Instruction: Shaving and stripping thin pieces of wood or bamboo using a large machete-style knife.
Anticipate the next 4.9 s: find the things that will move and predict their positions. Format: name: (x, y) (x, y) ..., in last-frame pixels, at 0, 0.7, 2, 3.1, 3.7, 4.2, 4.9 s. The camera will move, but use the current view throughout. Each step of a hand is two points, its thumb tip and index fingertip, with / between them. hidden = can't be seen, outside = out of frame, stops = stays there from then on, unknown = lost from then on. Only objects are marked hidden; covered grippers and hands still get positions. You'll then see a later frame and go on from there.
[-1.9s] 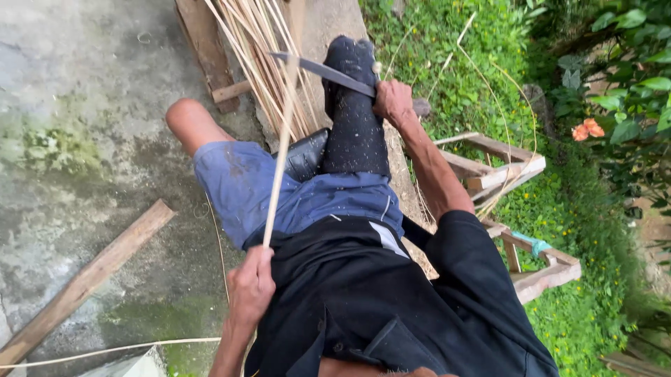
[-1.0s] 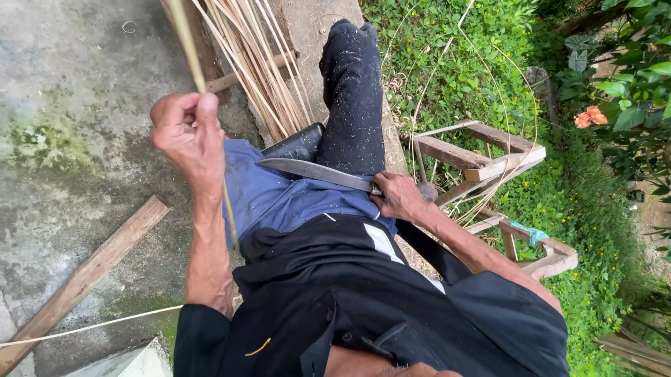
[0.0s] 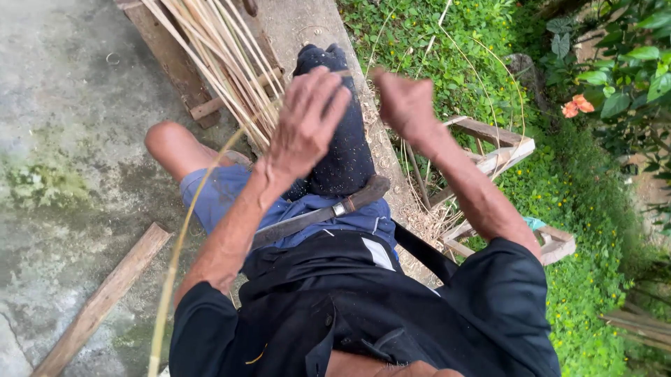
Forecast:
thin bamboo strip: (246, 126) (545, 187) (533, 138) (369, 128) (408, 90) (426, 114) (396, 88)
left hand: (335, 107)/(343, 90) (373, 169)/(380, 157) (505, 172)/(523, 165) (274, 55)/(295, 64) (298, 62)/(289, 41) (227, 128)/(233, 123) (258, 150)/(263, 148)
right hand: (383, 84)/(374, 75) (505, 254)/(508, 260) (557, 114)/(557, 121) (532, 216)/(530, 213) (431, 212)/(433, 218) (406, 141)/(405, 148) (388, 149)/(392, 154)

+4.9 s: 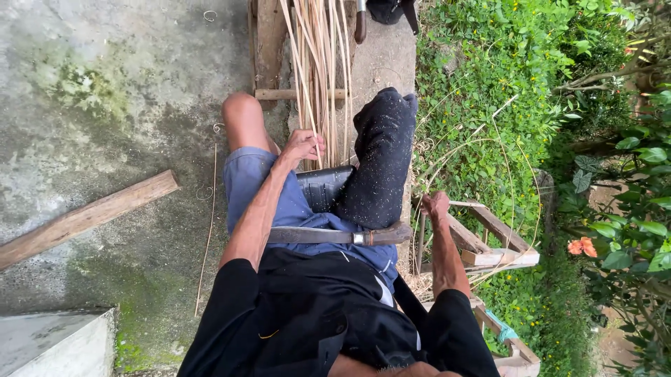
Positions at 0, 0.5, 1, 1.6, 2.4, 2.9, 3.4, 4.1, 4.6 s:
broad curved machete: (361, 10) (361, 10) (361, 10) (361, 10) (361, 10) (361, 10) (361, 10) (361, 10) outside
thin bamboo strip: (300, 73) (311, 51) (342, 58) (351, 68) (334, 71) (331, 73) (331, 70) (321, 75) (322, 77)
left hand: (318, 140)/(323, 140) (320, 78)/(318, 91) (346, 13)/(349, 8) (337, 125)/(355, 124) (327, 144)/(332, 144) (325, 147)/(330, 144) (330, 159)/(337, 136) (299, 163)/(308, 155) (300, 171)/(308, 170)
right hand: (425, 194)/(426, 200) (392, 140)/(389, 131) (325, 127)/(326, 132) (346, 43)/(337, 49) (339, 52)/(323, 63) (332, 61)/(321, 63) (331, 53)/(320, 56) (367, 36)/(379, 22) outside/(369, 4)

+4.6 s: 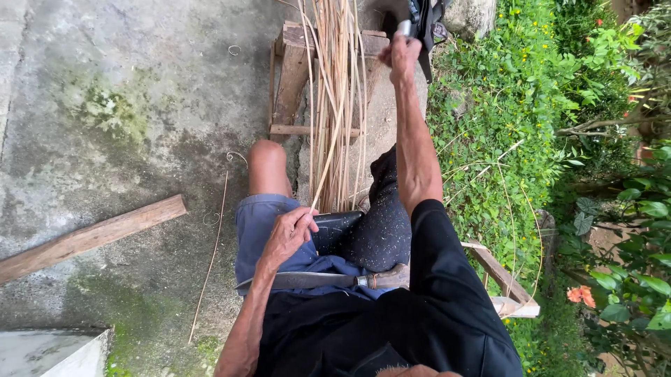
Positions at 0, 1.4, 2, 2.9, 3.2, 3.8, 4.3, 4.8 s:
broad curved machete: (409, 17) outside (512, 338) outside outside outside outside outside
thin bamboo strip: (338, 120) (400, 184) (387, 187) (368, 205) (366, 194) (373, 201) (391, 226) (381, 210)
left hand: (309, 213)/(317, 211) (389, 254)/(391, 249) (366, 270)/(377, 261) (358, 282)/(368, 247) (354, 279)/(361, 239) (346, 291)/(356, 259) (342, 316)/(354, 286) (342, 287)/(352, 289)
right hand: (390, 37)/(387, 44) (410, 248)/(405, 234) (486, 183)/(478, 177) (390, 229)/(395, 214) (368, 259)/(370, 238) (374, 247)/(383, 236) (432, 183)/(432, 188) (368, 261)/(373, 238)

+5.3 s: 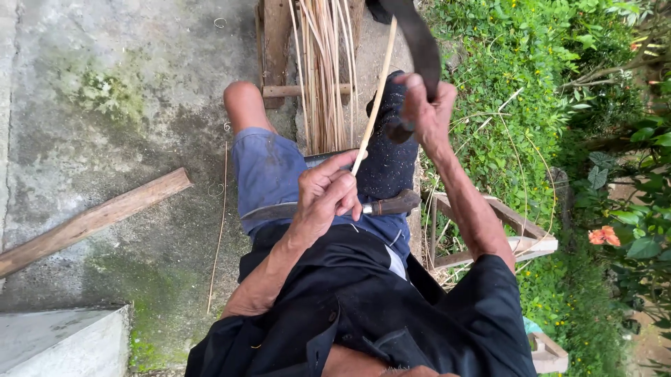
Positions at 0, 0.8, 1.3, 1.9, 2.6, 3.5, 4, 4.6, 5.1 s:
broad curved machete: (421, 47) (472, 41) (438, 63) (379, 111) (396, 83) (389, 77) (361, 105) (384, 74) (469, 37)
thin bamboo strip: (382, 84) (400, 126) (387, 124) (393, 122) (387, 124) (377, 130) (365, 133) (373, 136) (403, 132)
left hand: (349, 176)/(362, 152) (289, 247)/(289, 244) (364, 158)/(375, 149) (374, 154)/(383, 152) (365, 164)/(373, 160) (353, 160)/(367, 144) (347, 156)/(362, 144) (346, 166)/(362, 155) (327, 228)/(336, 216)
right hand: (412, 77)/(401, 83) (454, 44)/(443, 53) (412, 76)/(408, 89) (414, 134)/(407, 125) (417, 103)/(417, 108) (412, 97)/(410, 102) (390, 130)/(389, 117) (402, 99)/(401, 94) (453, 56)/(437, 62)

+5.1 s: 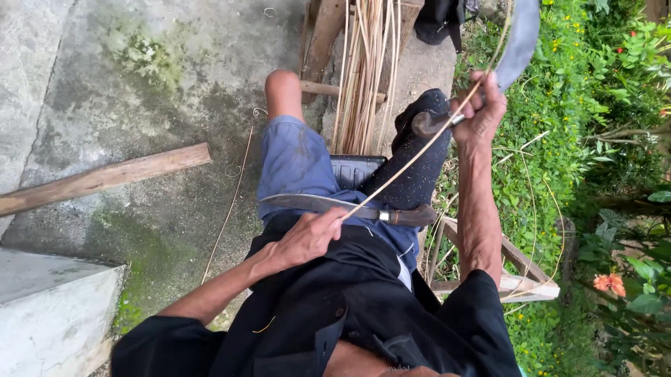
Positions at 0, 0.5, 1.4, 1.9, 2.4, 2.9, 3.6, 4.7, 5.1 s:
broad curved machete: (512, 61) (483, 68) (467, 62) (407, 99) (377, 129) (445, 74) (377, 132) (483, 78) (400, 112)
thin bamboo strip: (430, 141) (406, 141) (408, 130) (407, 131) (407, 127) (403, 135) (413, 125) (418, 137) (422, 121)
left hand: (339, 221)/(350, 211) (365, 204)/(367, 187) (396, 151)/(402, 151) (396, 148)/(401, 143) (391, 151)/(398, 156) (387, 156)/(394, 166) (386, 160)/(393, 168) (405, 161)/(416, 151) (411, 139)/(410, 148)
right hand: (492, 77)/(474, 80) (450, 95)/(447, 105) (453, 87)/(437, 95) (427, 129)/(426, 123) (411, 145)/(412, 133) (458, 103)/(454, 105) (413, 141)/(417, 137) (449, 106)/(446, 116) (435, 134)/(434, 130)

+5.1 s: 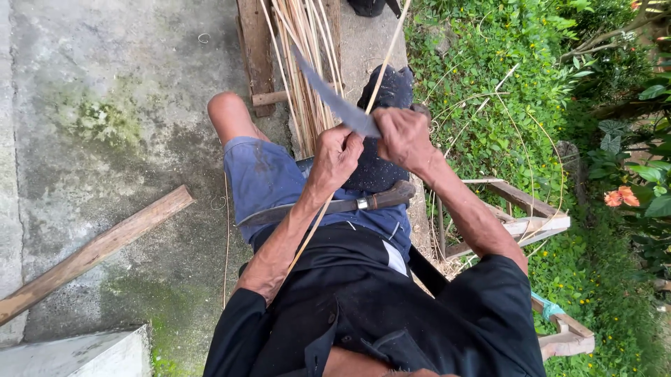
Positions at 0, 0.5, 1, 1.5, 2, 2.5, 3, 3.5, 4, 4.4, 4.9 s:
broad curved machete: (344, 109) (394, 51) (367, 89) (373, 63) (430, 38) (436, 30) (450, 17) (412, 45) (363, 74) (339, 93) (351, 94)
thin bamboo strip: (367, 111) (369, 133) (367, 126) (360, 133) (373, 150) (367, 139) (369, 133) (363, 129) (359, 122) (358, 122) (356, 127)
left hand: (362, 132)/(365, 140) (365, 149)/(370, 149) (360, 148)/(369, 157) (353, 152)/(364, 160) (328, 234)/(329, 240) (342, 186)/(352, 182) (339, 186)/(349, 181) (354, 163)/(360, 144) (355, 141)/(359, 121) (351, 143)/(352, 123) (351, 152)/(357, 134)
right hand: (384, 119)/(381, 116) (413, 83)/(412, 84) (400, 103)/(400, 100) (392, 90)/(393, 92) (414, 59)/(400, 56) (410, 44)/(405, 56) (427, 13)/(420, 28) (388, 75)/(375, 78) (379, 93)/(378, 92) (384, 107)/(379, 104) (380, 100)/(381, 102)

